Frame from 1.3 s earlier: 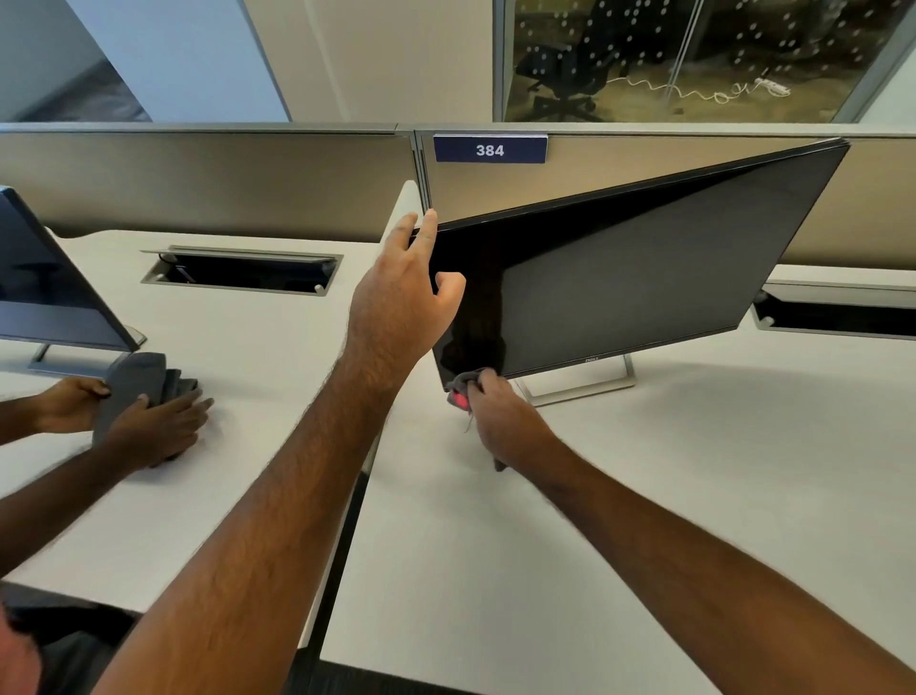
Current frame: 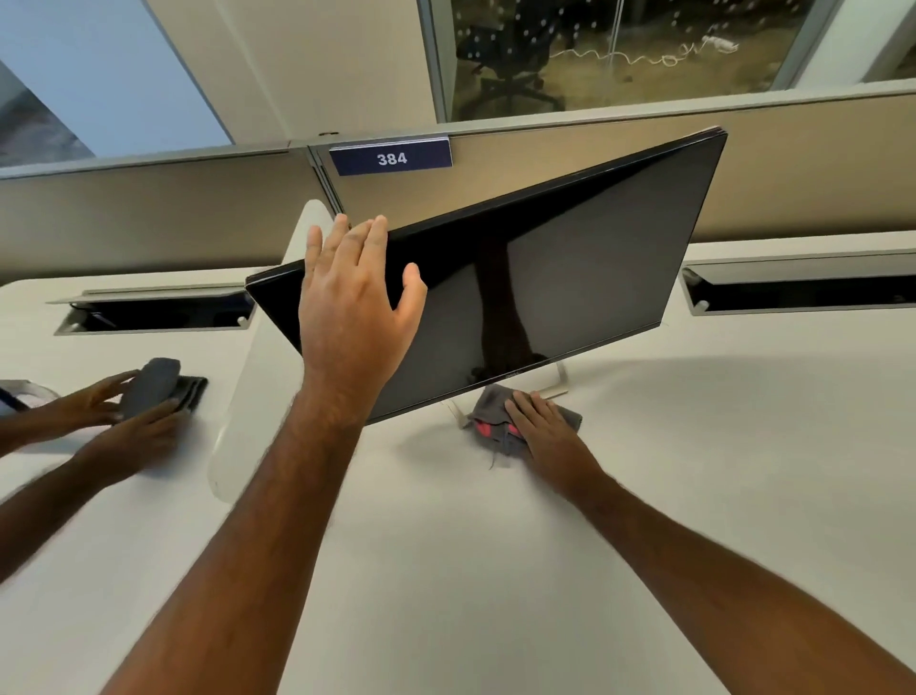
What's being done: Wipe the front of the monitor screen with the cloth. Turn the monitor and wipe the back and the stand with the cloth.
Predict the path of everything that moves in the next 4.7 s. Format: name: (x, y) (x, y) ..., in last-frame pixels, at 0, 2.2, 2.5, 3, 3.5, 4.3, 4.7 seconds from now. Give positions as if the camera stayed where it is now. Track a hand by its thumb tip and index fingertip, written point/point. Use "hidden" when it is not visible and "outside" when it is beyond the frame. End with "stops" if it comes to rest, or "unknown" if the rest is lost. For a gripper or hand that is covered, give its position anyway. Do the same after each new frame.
black Dell monitor: (515, 287) (518, 269) (515, 273) (514, 280) (497, 300) (485, 321) (504, 306)
grey cloth with pink patch: (508, 420) (596, 364) (583, 380) (494, 399) (451, 460) (732, 243) (736, 184)
left hand: (402, 261)/(369, 220) (397, 266)/(369, 224) (401, 266)/(372, 224) (409, 271)/(374, 222) (411, 285)/(377, 228) (335, 317)/(271, 267) (332, 310)/(261, 272)
right hand: (522, 444)/(513, 405) (554, 362)/(550, 350) (548, 392)/(550, 380) (505, 418)/(501, 397) (462, 439)/(452, 439) (771, 220)/(751, 214) (769, 163)/(753, 152)

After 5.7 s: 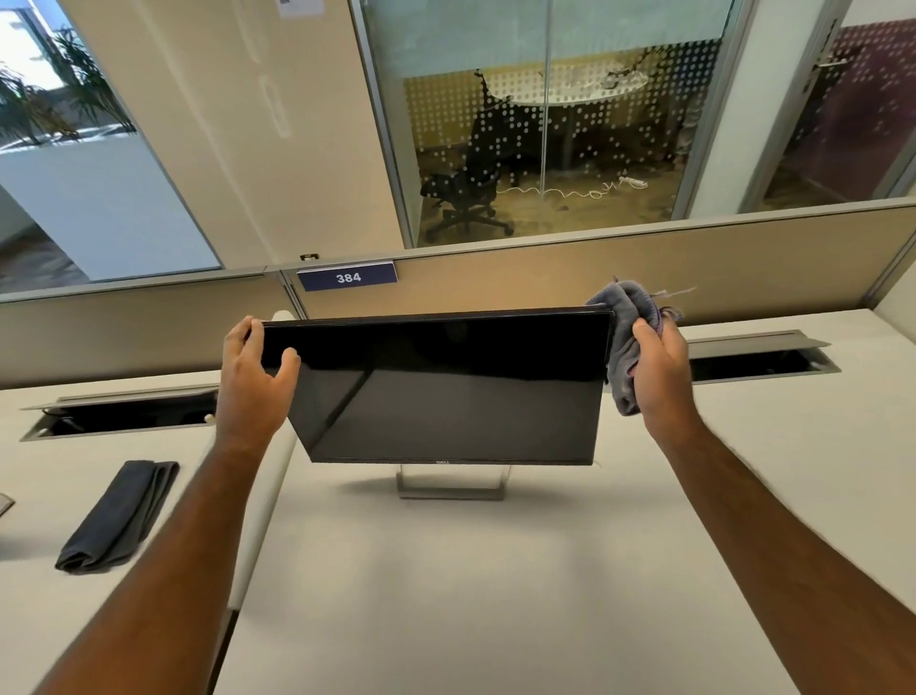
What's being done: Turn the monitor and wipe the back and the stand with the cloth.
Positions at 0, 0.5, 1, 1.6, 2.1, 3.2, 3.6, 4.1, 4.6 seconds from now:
black Dell monitor: (444, 390) (467, 422) (477, 434) (466, 443) (466, 444) (457, 431) (477, 418) (510, 408) (522, 409)
grey cloth with pink patch: (627, 337) (640, 405) (625, 473) (603, 407) (577, 400) (602, 405) (619, 402) (648, 394) (683, 365)
left hand: (290, 347)/(258, 322) (324, 307)/(307, 304) (394, 278)/(379, 285) (420, 279)/(411, 275) (422, 289)/(422, 299) (514, 291)/(515, 294) (543, 298)/(544, 294) (580, 307)/(596, 295) (584, 306)/(602, 288)
right hand: (643, 325)/(628, 315) (656, 383)/(630, 373) (619, 438)/(582, 426) (625, 390)/(605, 382) (593, 385)/(582, 391) (628, 391)/(613, 386) (651, 385)/(636, 380) (684, 380)/(670, 376) (712, 367)/(706, 354)

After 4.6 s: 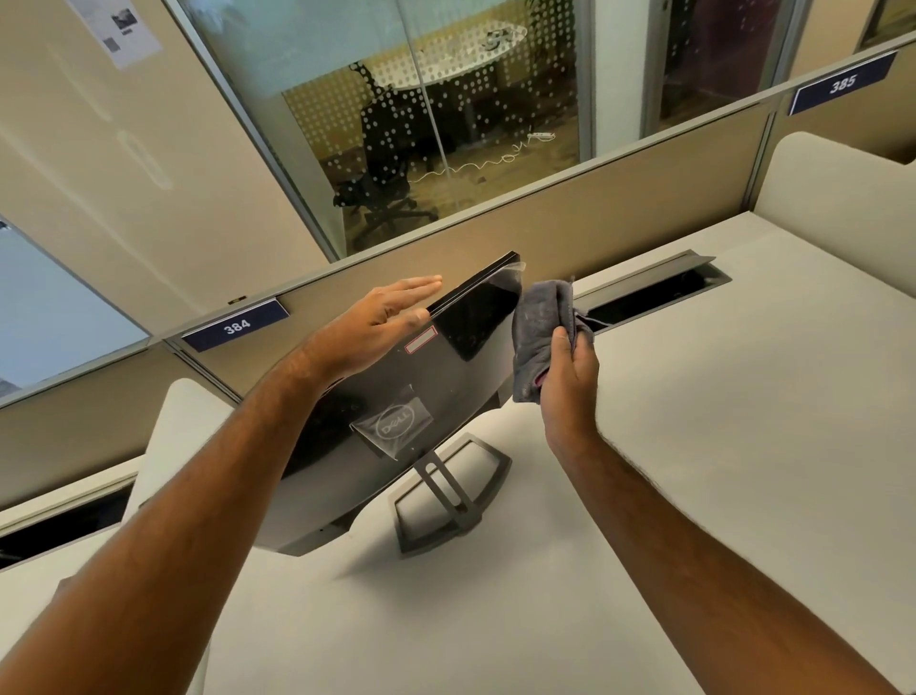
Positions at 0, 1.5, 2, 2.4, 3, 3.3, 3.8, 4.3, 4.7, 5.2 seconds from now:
black Dell monitor: (386, 427) (382, 421) (389, 403) (396, 400) (391, 404) (378, 419) (389, 405) (391, 402) stops
grey cloth with pink patch: (540, 334) (463, 329) (480, 310) (449, 326) (457, 327) (413, 360) (474, 305) (514, 307) (504, 331) (494, 342)
left hand: (417, 308)/(436, 283) (413, 319)/(432, 294) (403, 381)/(378, 324) (391, 406)/(369, 343) stops
right hand: (561, 329)/(561, 315) (459, 345)/(468, 315) (467, 329)/(479, 300) (450, 348)/(454, 315) (459, 348)/(460, 316) (414, 394)/(407, 357) (460, 334)/(461, 302) (517, 290)/(525, 270) (506, 312)/(514, 298) (492, 335)/(497, 317)

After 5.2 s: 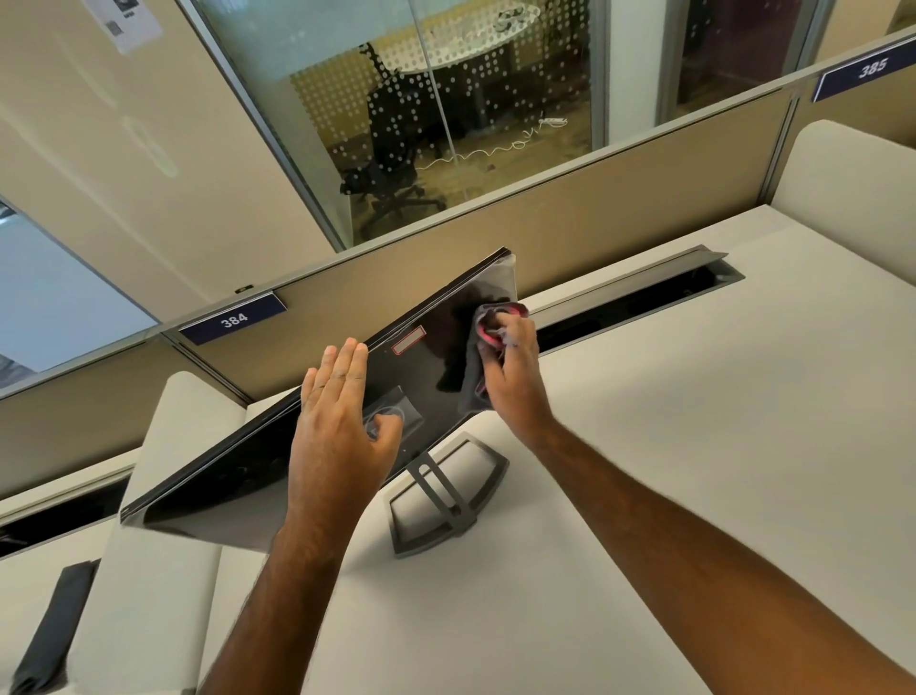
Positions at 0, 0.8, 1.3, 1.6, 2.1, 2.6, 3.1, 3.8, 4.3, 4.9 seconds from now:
grey cloth with pink patch: (488, 344) (494, 331) (492, 352) (490, 367) (489, 370) (494, 361) (500, 380) (505, 394) (477, 419) (457, 435)
right hand: (486, 337)/(492, 319) (494, 314)/(501, 296) (505, 323)/(511, 307) (496, 356)/(509, 338) (502, 345)/(510, 329) (510, 340)/(517, 326) (516, 355)/(521, 341) (519, 371)/(519, 360) (501, 392)/(505, 386) (462, 415)/(466, 397)

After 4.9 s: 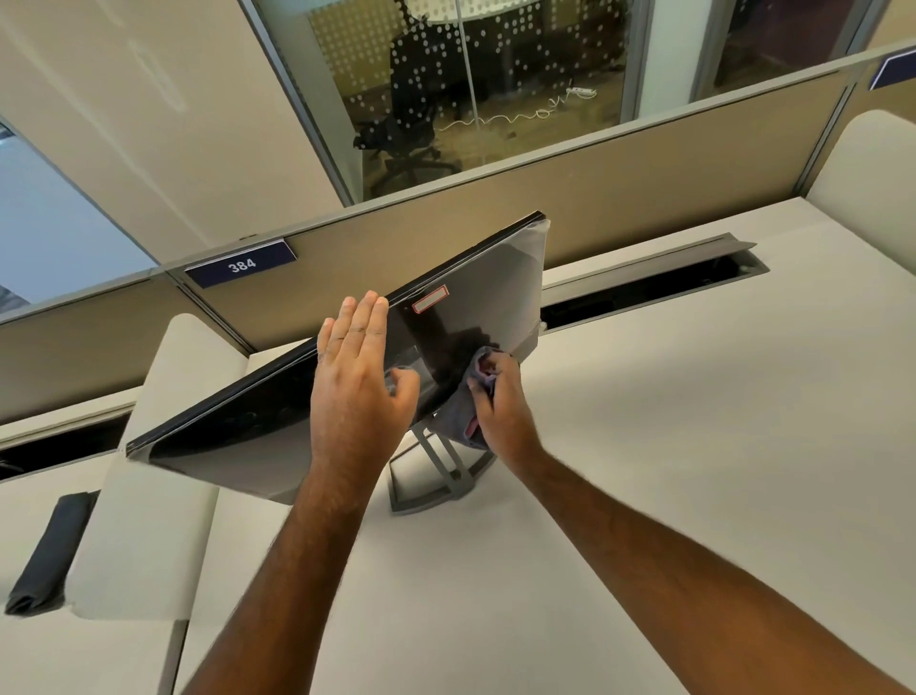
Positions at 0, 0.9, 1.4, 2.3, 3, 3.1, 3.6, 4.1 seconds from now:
black Dell monitor: (384, 373) (354, 390) stops
grey cloth with pink patch: (465, 401) (463, 373) (456, 411) (483, 396) (450, 342) (431, 322) (435, 305) (479, 287)
right hand: (473, 381)/(478, 364) (463, 362)/(466, 347) (454, 408)/(455, 388) (503, 362)/(504, 353) (441, 342)/(445, 324) (413, 342)/(418, 318) (426, 323)/(426, 299) (466, 293)/(469, 272)

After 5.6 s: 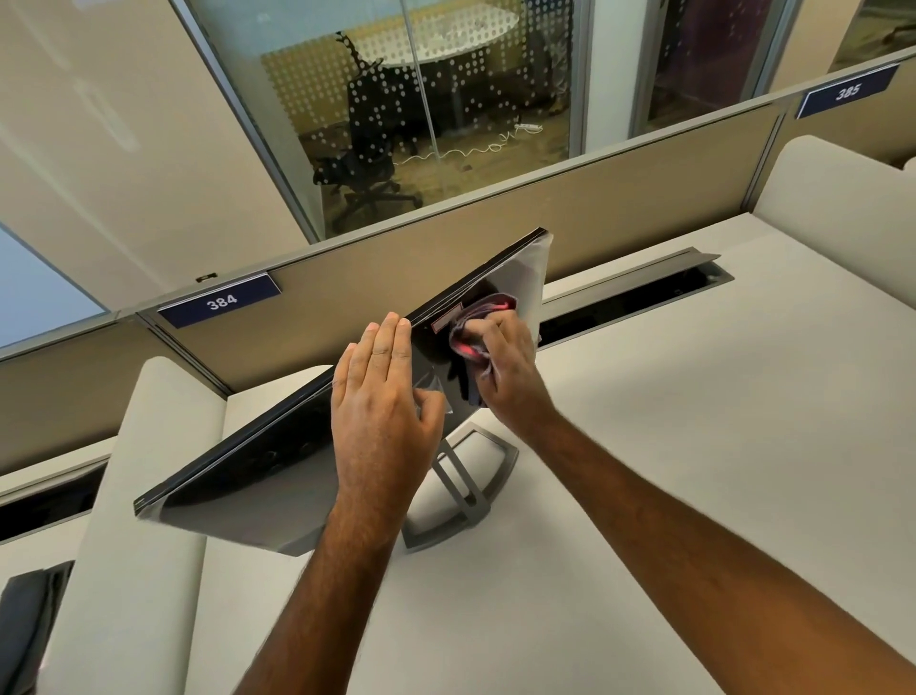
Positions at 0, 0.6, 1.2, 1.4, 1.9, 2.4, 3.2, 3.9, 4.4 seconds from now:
black Dell monitor: (376, 413) (379, 410) (381, 405) (381, 404) (381, 405) (386, 405) (386, 404) (404, 395) (387, 406)
grey cloth with pink patch: (475, 332) (454, 353) (509, 323) (485, 374) (504, 358) (522, 372) (482, 426) (458, 459) (492, 441)
left hand: (416, 385)/(391, 321) (415, 383)/(391, 319) (411, 387)/(386, 322) (415, 385)/(390, 321) (414, 386)/(388, 322) (417, 387)/(391, 324) (417, 385)/(391, 322) (399, 400)/(383, 331) (316, 455)/(288, 390)
right hand: (472, 353)/(464, 329) (443, 378)/(442, 353) (497, 330)/(498, 313) (472, 384)/(474, 362) (501, 340)/(508, 325) (543, 326)/(540, 323) (478, 408)/(494, 388) (454, 427)/(465, 420) (497, 425)/(495, 409)

